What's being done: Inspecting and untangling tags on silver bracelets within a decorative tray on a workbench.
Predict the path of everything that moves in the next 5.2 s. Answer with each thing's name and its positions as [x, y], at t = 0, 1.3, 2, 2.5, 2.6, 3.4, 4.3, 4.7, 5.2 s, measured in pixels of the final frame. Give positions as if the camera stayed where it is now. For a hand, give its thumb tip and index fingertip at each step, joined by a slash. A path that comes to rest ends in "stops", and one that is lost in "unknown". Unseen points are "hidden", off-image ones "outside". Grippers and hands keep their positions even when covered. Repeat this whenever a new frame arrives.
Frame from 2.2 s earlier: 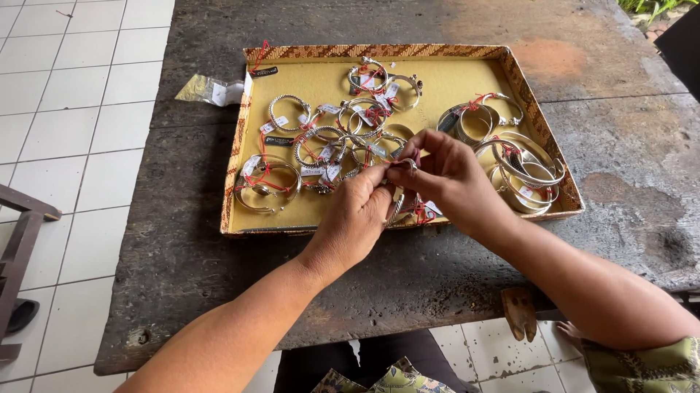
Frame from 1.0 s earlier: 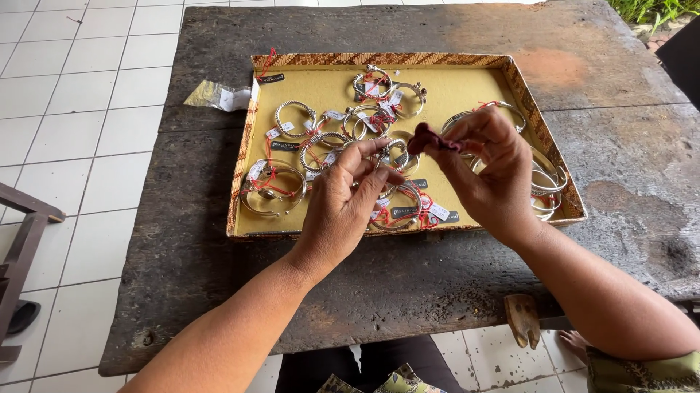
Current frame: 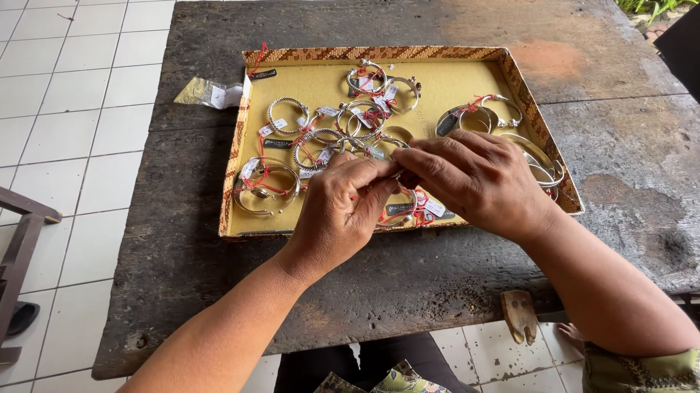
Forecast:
twisted silver cuff bracelet: [395, 175] [409, 177] [412, 173] [408, 174] [406, 176] [410, 155] [408, 160] [392, 167] [392, 169]
small maroon polishing cloth: [402, 175] [434, 135] [426, 137] [422, 139] [422, 138] [439, 141] [435, 146] [419, 165] [398, 236]
left hand: [399, 180]/[406, 181] [397, 178]/[401, 198] [398, 178]/[404, 193] [386, 170]/[398, 186] [385, 170]/[398, 181] [402, 180]/[408, 172] [396, 177]/[400, 170] [390, 171]/[396, 168] [371, 161]/[385, 168]
right hand: [409, 172]/[401, 150] [426, 141]/[407, 147] [434, 128]/[407, 120] [420, 147]/[397, 160] [420, 144]/[395, 154] [429, 145]/[404, 119] [449, 132]/[402, 139] [410, 174]/[412, 179] [436, 141]/[411, 162]

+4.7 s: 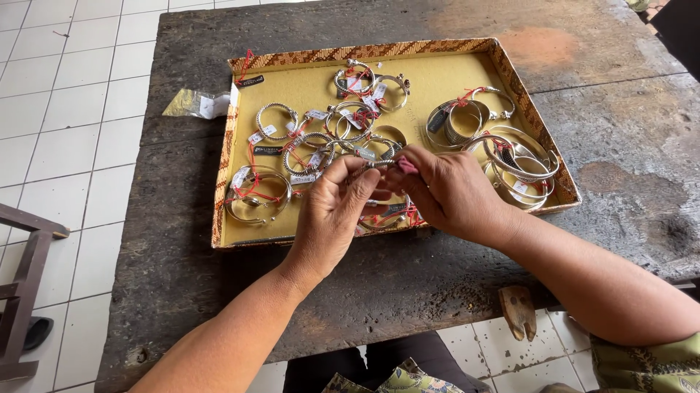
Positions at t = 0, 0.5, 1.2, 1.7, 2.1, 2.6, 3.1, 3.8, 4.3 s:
twisted silver cuff bracelet: [380, 168] [379, 171] [344, 171] [342, 170] [337, 160] [331, 152] [338, 158] [364, 169] [388, 180]
small maroon polishing cloth: [407, 165] [388, 238] [368, 253] [389, 184] [380, 170] [375, 160] [402, 132] [376, 161] [403, 171]
left hand: [377, 173]/[384, 169] [356, 164]/[373, 169] [336, 155]/[349, 163] [372, 170]/[359, 175] [357, 163]/[338, 173] [340, 156]/[326, 169] [352, 163]/[336, 171] [362, 170]/[370, 181] [369, 181]/[379, 197]
right hand: [398, 174]/[400, 179] [420, 140]/[397, 163] [378, 273]/[375, 284] [389, 175]/[386, 163] [403, 167]/[402, 139] [405, 164]/[408, 149] [433, 139]/[433, 133] [392, 182]/[384, 177] [391, 182]/[379, 165]

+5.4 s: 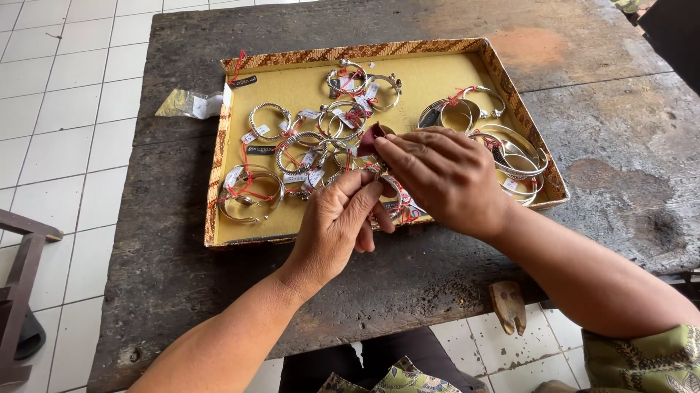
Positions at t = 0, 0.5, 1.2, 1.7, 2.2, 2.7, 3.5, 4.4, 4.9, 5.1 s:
twisted silver cuff bracelet: [384, 183] [391, 170] [375, 163] [365, 171] [373, 152] [386, 168] [369, 174] [373, 174] [388, 184] [384, 174]
small maroon polishing cloth: [371, 141] [373, 142] [374, 146] [362, 177] [387, 146] [385, 158] [363, 154] [382, 190] [393, 213] [391, 169]
left hand: [377, 184]/[393, 196] [387, 191]/[397, 197] [359, 160]/[363, 148] [356, 158]/[368, 161] [358, 165]/[375, 175] [372, 176]/[381, 186] [362, 161]/[374, 173] [363, 168]/[372, 178] [373, 173]/[386, 175] [380, 178]/[390, 178]
right hand: [388, 157]/[372, 145] [398, 153]/[388, 144] [398, 169]/[389, 158] [370, 179]/[362, 161] [381, 152]/[379, 135] [391, 171]/[395, 162] [379, 156]/[354, 139] [387, 164]/[365, 147] [404, 188]/[405, 199] [392, 156]/[394, 157]

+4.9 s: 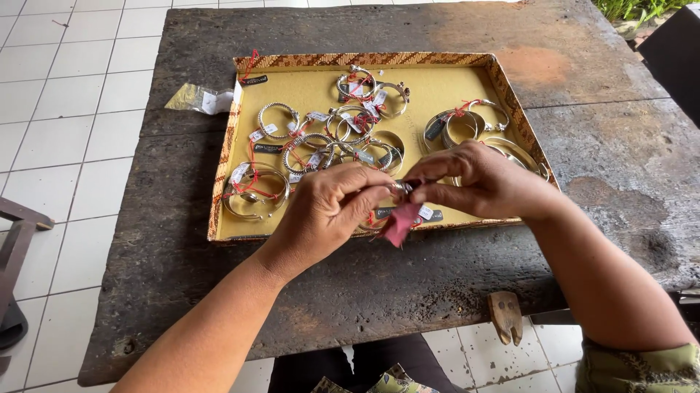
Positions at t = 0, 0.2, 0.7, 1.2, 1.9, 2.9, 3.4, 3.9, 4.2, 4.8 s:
twisted silver cuff bracelet: [398, 190] [393, 179] [391, 171] [382, 174] [382, 171] [368, 189] [347, 179] [381, 196] [399, 188] [394, 179]
small maroon polishing cloth: [401, 218] [401, 175] [396, 168] [393, 168] [392, 184] [379, 199] [406, 156] [395, 173] [404, 167] [385, 171]
left hand: [386, 178]/[397, 180] [390, 183]/[399, 184] [367, 163]/[377, 161] [375, 173]/[380, 176] [378, 178]/[375, 158] [380, 176]/[391, 165] [344, 152]/[360, 147] [380, 177]/[396, 165] [413, 230]/[415, 174] [404, 209]/[404, 164]
right hand: [414, 195]/[414, 206] [404, 162]/[405, 164] [409, 152]/[402, 169] [396, 162]/[390, 149] [398, 171]/[396, 175] [379, 192]/[384, 193] [414, 140]/[410, 131] [377, 182]/[386, 176] [394, 169]/[412, 168] [376, 179]/[376, 177]

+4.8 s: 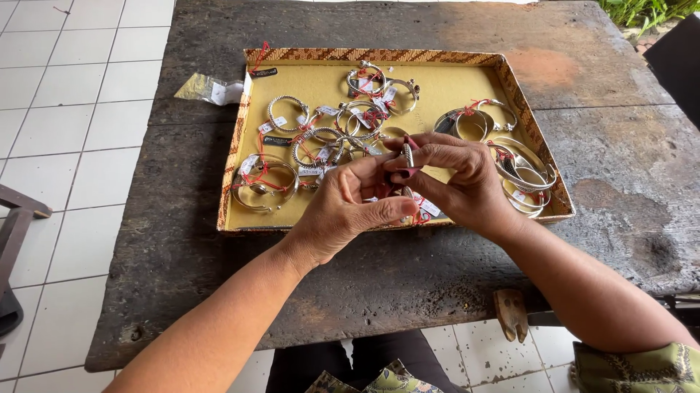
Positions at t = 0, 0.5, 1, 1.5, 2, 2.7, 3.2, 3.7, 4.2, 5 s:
twisted silver cuff bracelet: [409, 175] [400, 180] [405, 178] [402, 167] [410, 181] [404, 190] [410, 193] [411, 193] [412, 190] [406, 189]
small maroon polishing cloth: [400, 167] [409, 171] [402, 170] [432, 138] [405, 172] [406, 182] [414, 174] [415, 172] [426, 153] [407, 180]
left hand: [420, 205]/[418, 160] [405, 182]/[414, 170] [409, 184]/[418, 175] [406, 201]/[404, 152] [412, 202]/[414, 165] [410, 203]/[404, 161] [413, 212]/[409, 163] [413, 211]/[411, 166] [413, 209]/[409, 164] [408, 205]/[404, 163]
right hand: [391, 175]/[391, 172] [392, 179]/[388, 174] [403, 166]/[395, 164] [437, 143]/[432, 129] [409, 173]/[415, 167] [403, 183]/[400, 181] [410, 171]/[416, 174] [413, 168]/[417, 163] [427, 157]/[429, 153] [405, 176]/[406, 173]

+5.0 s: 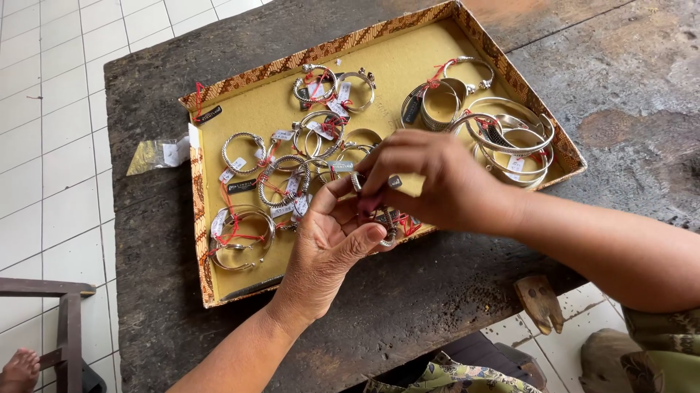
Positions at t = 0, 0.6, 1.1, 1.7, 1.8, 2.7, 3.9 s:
twisted silver cuff bracelet: [374, 209] [376, 212] [362, 206] [374, 210] [372, 214] [376, 224] [375, 207]
small maroon polishing cloth: [370, 202] [372, 201] [391, 148] [375, 188] [376, 190] [367, 207] [379, 189]
left hand: [378, 230]/[366, 176] [379, 235]/[364, 175] [355, 214]/[361, 170] [381, 240]/[368, 181] [370, 230]/[372, 183] [379, 241]/[377, 197] [391, 239]/[364, 178]
right hand: [365, 198]/[366, 194] [363, 206]/[367, 200] [388, 141]/[385, 136] [368, 190]/[374, 185] [374, 177]/[375, 183] [368, 196]/[382, 194] [366, 197]/[374, 186]

